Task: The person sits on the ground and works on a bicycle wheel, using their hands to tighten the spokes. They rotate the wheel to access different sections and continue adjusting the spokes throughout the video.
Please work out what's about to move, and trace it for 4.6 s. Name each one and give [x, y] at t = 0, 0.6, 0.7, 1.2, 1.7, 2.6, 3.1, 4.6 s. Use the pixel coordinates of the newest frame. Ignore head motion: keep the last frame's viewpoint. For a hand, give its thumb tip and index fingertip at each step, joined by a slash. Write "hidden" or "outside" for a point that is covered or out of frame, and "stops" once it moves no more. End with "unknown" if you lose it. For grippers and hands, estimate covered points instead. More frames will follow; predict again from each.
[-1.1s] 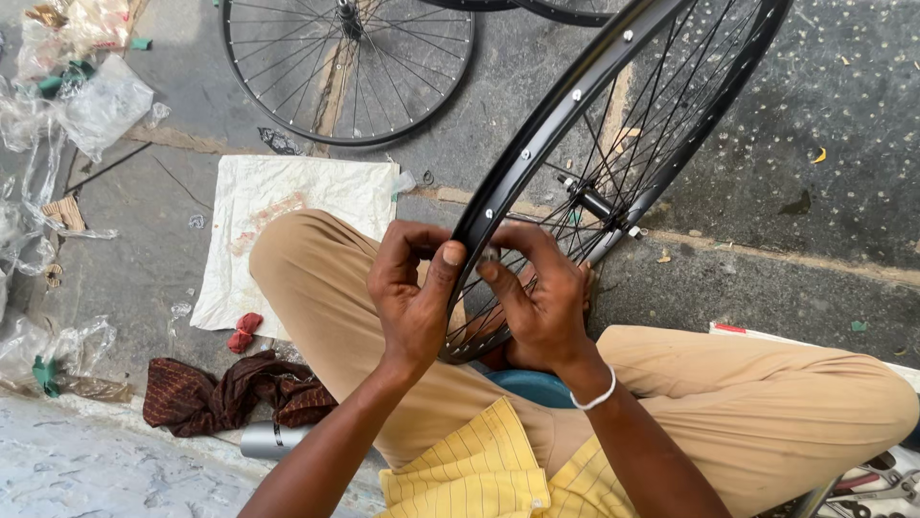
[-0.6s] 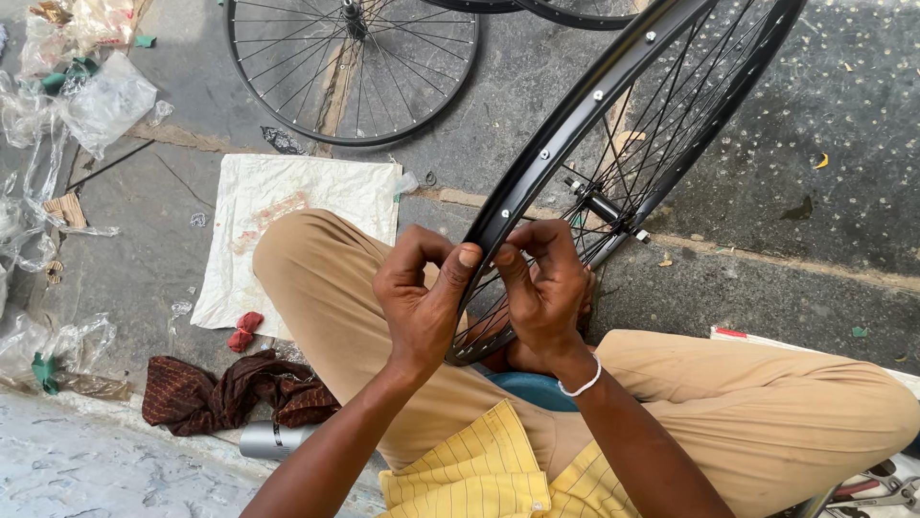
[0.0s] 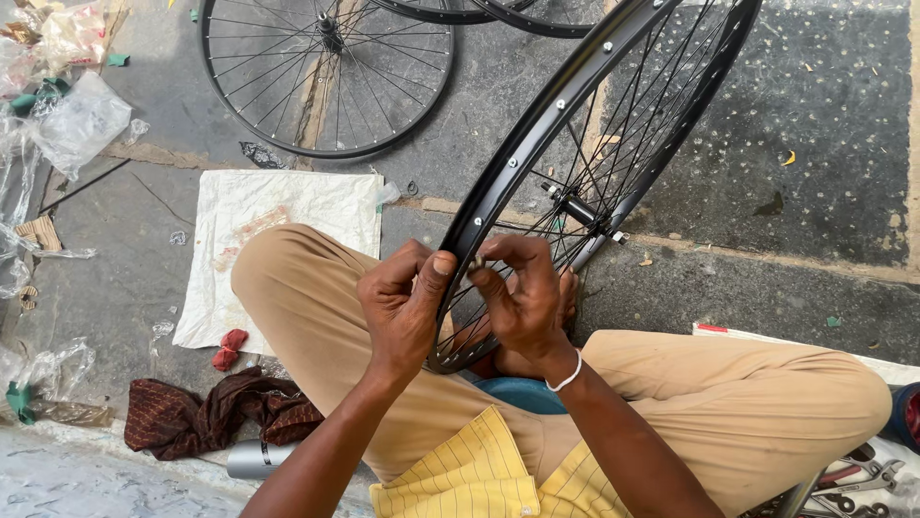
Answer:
small round metal spoke wrench: [476, 263] [475, 259] [474, 263] [466, 265] [466, 268] [505, 259] [471, 272] [476, 278]
left hand: [446, 256]/[445, 281] [443, 254]/[446, 276] [444, 253]/[439, 267] [435, 250]/[438, 263] [436, 251]/[442, 266] [449, 203]/[433, 248] [437, 268]/[445, 257] [436, 273]/[436, 275]
right hand: [472, 275]/[489, 247] [469, 272]/[485, 232] [482, 252]/[488, 234] [446, 292]/[458, 244] [464, 282]/[479, 258] [496, 273]/[517, 250] [466, 291]/[472, 260] [475, 272]/[477, 260]

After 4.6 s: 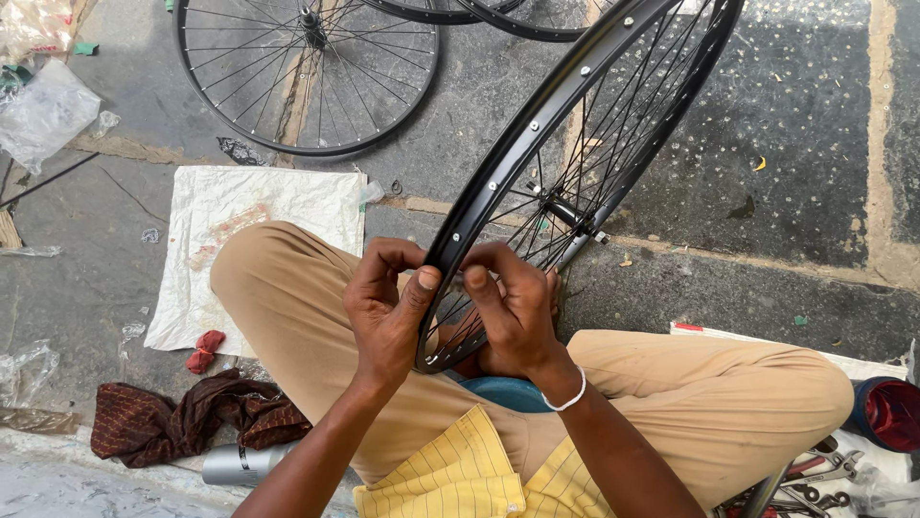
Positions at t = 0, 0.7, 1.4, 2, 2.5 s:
small round metal spoke wrench: [461, 279] [448, 281] [449, 250] [457, 255] [456, 255]
left hand: [422, 274]/[421, 276] [419, 254]/[421, 267] [412, 240]/[414, 238] [427, 244]/[425, 255] [426, 249]/[444, 263]
right hand: [461, 273]/[462, 261] [446, 290]/[446, 266] [441, 262]/[443, 231] [460, 234]/[466, 221] [459, 268]/[458, 245]

